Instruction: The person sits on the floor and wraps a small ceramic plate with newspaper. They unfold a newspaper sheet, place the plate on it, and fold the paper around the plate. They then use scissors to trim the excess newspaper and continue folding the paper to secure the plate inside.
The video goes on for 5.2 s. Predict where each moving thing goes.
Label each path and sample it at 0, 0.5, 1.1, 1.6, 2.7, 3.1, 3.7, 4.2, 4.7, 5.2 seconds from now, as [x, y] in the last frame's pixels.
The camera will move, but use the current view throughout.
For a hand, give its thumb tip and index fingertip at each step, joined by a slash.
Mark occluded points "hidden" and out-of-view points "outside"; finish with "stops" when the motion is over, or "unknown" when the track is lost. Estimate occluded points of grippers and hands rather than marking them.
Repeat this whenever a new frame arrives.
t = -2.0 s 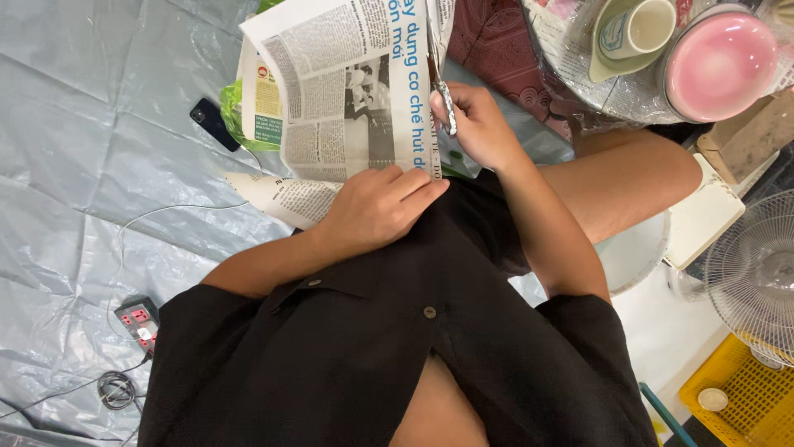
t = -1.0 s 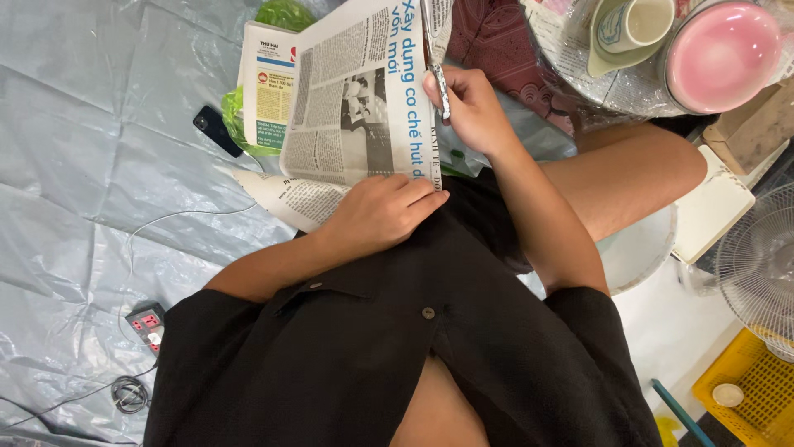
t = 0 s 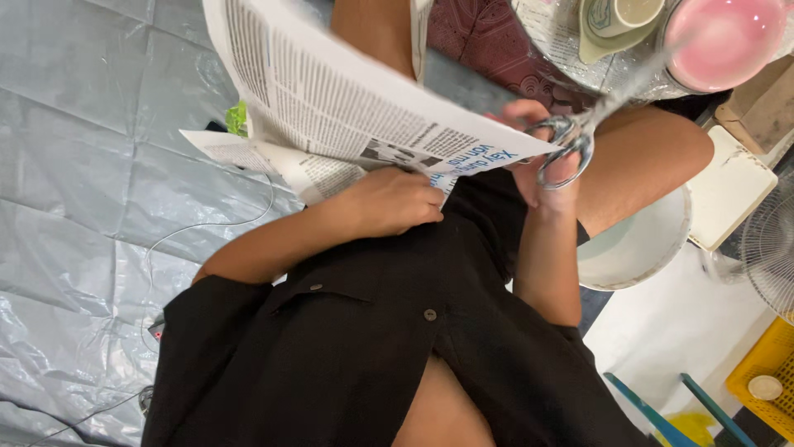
metal scissors: [593, 119] [556, 129] [533, 120] [540, 98] [517, 94] [429, 145] [420, 136] [420, 133] [421, 135] [448, 115]
newspaper sheet with blue headline: [354, 99] [377, 81] [395, 61] [405, 72] [377, 58] [385, 59] [388, 59] [394, 62] [396, 61] [389, 62]
left hand: [426, 220]/[431, 220] [424, 201]/[450, 199] [331, 113]/[350, 113] [370, 139]/[382, 98] [380, 99]/[379, 75] [375, 92]/[382, 77] [377, 97]/[383, 85] [383, 101]/[389, 90] [383, 100]/[389, 89] [387, 95]/[385, 90]
right hand: [568, 158]/[520, 140] [493, 136]/[507, 114] [498, 104]/[501, 106] [508, 84]/[509, 88] [508, 114]/[485, 131] [430, 164]/[432, 186] [417, 151]/[417, 172] [415, 146]/[414, 168] [415, 151]/[417, 170] [450, 130]/[453, 167]

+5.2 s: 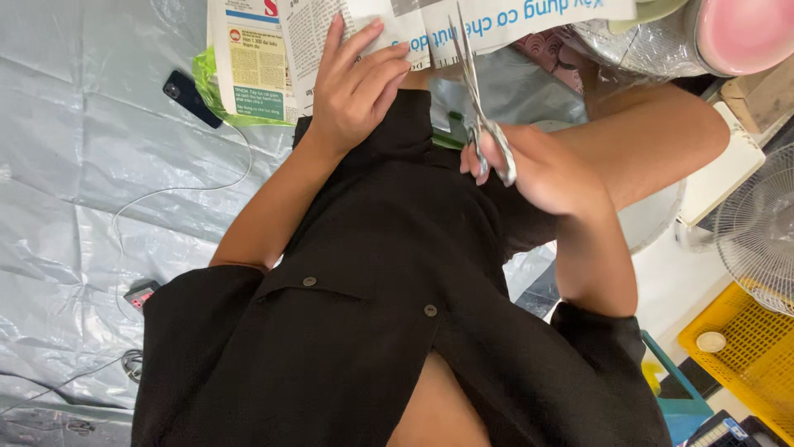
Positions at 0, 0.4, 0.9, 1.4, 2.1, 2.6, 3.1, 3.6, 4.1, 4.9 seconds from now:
metal scissors: [479, 114] [459, 104] [451, 98] [443, 91] [475, 118] [453, 82] [441, 65] [441, 64] [449, 79] [438, 48]
newspaper sheet with blue headline: [409, 30] [412, 29] [405, 31] [400, 36] [380, 23] [382, 28] [367, 31] [371, 32] [386, 28] [383, 37]
left hand: [402, 70]/[401, 65] [401, 73]/[398, 70] [409, 80]/[404, 76] [413, 84]/[407, 79] [409, 82]/[405, 79] [403, 81]/[397, 83] [407, 98]/[399, 100] [409, 102]/[399, 103] [392, 97]/[387, 99] [404, 129]/[392, 129]
right hand: [482, 138]/[474, 171] [462, 118]/[459, 162] [451, 109]/[451, 151] [438, 108]/[436, 136] [484, 133]/[474, 172] [468, 90]/[446, 137] [447, 78]/[421, 112] [438, 84]/[418, 105] [470, 94]/[436, 137] [433, 63]/[411, 81]

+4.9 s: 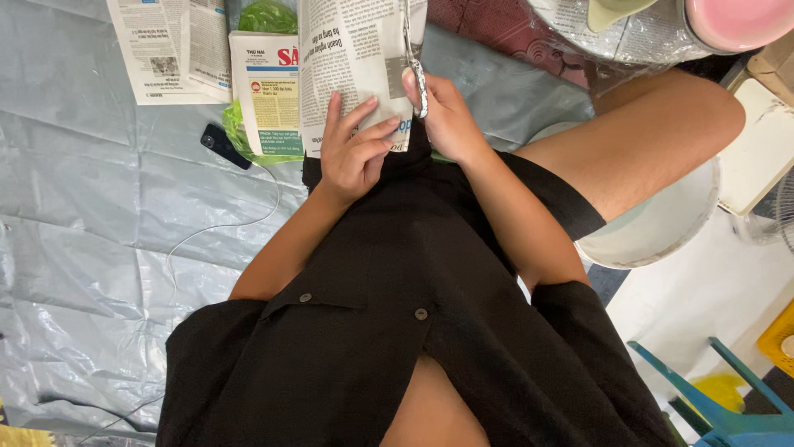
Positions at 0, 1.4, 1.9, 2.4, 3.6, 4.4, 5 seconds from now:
metal scissors: [413, 62] [438, 17] [444, 27] [456, 14] [469, 8] [430, 48] [526, 17]
newspaper sheet with blue headline: [357, 62] [361, 66] [366, 68] [366, 69] [369, 75] [274, 75] [313, 88]
left hand: [392, 141]/[380, 142] [402, 149]/[392, 152] [403, 151]/[394, 153] [403, 153]/[395, 156] [407, 159]/[401, 162] [274, 152]/[271, 141] [351, 155]/[349, 159]
right hand: [408, 76]/[396, 96] [430, 20]/[421, 63] [432, 27]/[438, 69] [447, 20]/[468, 56] outside/[463, 24] [428, 78]/[438, 76] [530, 17]/[551, 11]

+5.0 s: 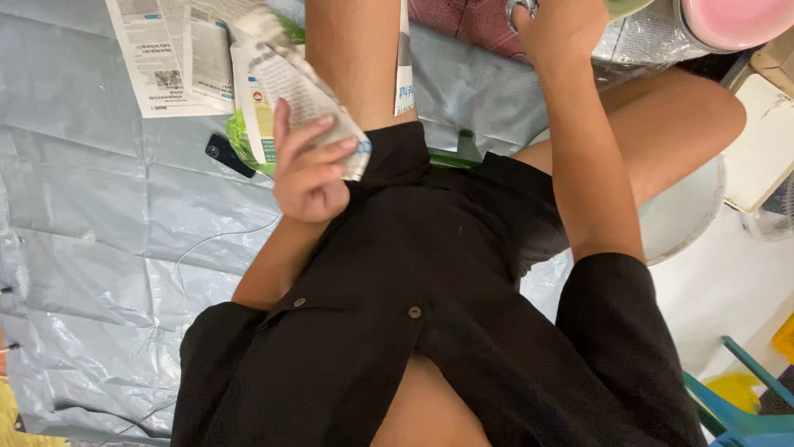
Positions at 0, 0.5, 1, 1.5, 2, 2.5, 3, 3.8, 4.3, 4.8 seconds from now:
metal scissors: [519, 10] [515, 4] outside stops
newspaper sheet with blue headline: [298, 93] [360, 98] [382, 98] [410, 52] [404, 33] [390, 41] [333, 30] [361, 81] [339, 65] [359, 138]
small white plate with colorful pattern: hidden hidden hidden hidden hidden hidden outside outside outside [358, 9]
left hand: [340, 158]/[338, 162] [416, 200]/[411, 203] [426, 199]/[425, 194] [353, 99]/[357, 90] [323, 82]/[321, 74] [305, 62]/[304, 53] [306, 81]/[301, 65] [327, 99]/[309, 73] [320, 113]/[306, 95] [338, 130]/[332, 116]
right hand: [521, 10]/[542, 2] outside [448, 98]/[446, 45] [469, 103]/[491, 63] [511, 66]/[535, 34] [511, 58]/[507, 56] outside outside [531, 10]/[501, 13] [408, 68]/[378, 64]

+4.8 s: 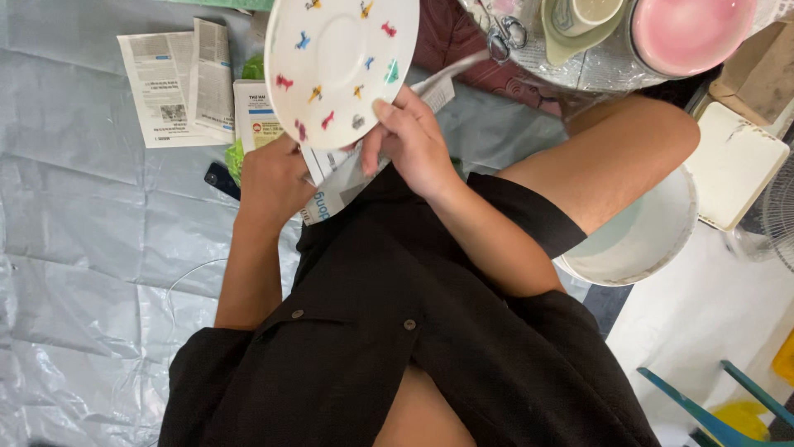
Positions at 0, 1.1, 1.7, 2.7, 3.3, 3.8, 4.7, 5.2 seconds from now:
newspaper sheet with blue headline: [347, 168] [362, 96] [311, 122] [343, 101] [328, 111] [331, 109] [361, 102] [348, 116]
small white plate with colorful pattern: [341, 60] [490, 54] [403, 54] [456, 46] [348, 116] [355, 114] stops
left hand: [328, 161]/[322, 149] [353, 144]/[354, 135] [382, 184]/[394, 181] [370, 129]/[360, 105] [379, 188]/[385, 180] [300, 170]/[284, 150] [339, 141]/[343, 121] [321, 94]/[306, 77]
right hand: [385, 106]/[360, 104] [496, 100]/[475, 90] [451, 76]/[430, 77] [488, 76]/[465, 73] [399, 123]/[388, 129] [398, 124]/[391, 128] [388, 128]/[391, 109] [388, 121]/[393, 106]

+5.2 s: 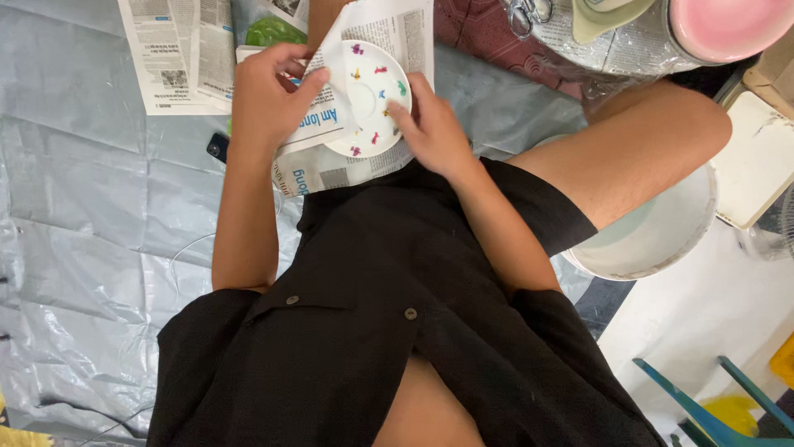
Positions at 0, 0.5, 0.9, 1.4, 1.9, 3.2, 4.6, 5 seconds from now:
newspaper sheet with blue headline: [354, 97] [370, 105] [357, 123] [355, 131] [360, 130] stops
small white plate with colorful pattern: [362, 99] [364, 108] [366, 111] stops
left hand: [324, 72]/[309, 51] [328, 83]/[318, 85] [330, 85]/[315, 86] [362, 66]/[357, 44] [365, 69]/[362, 54] [371, 77]/[360, 53] [350, 95]/[353, 77] [358, 90]/[353, 73]
right hand: [395, 104]/[401, 87] [415, 34]/[418, 21] [374, 115]/[356, 87] [374, 124]/[354, 93] [371, 139]/[359, 114] [383, 116]/[394, 94] [378, 102]/[388, 73] [380, 100]/[391, 62]

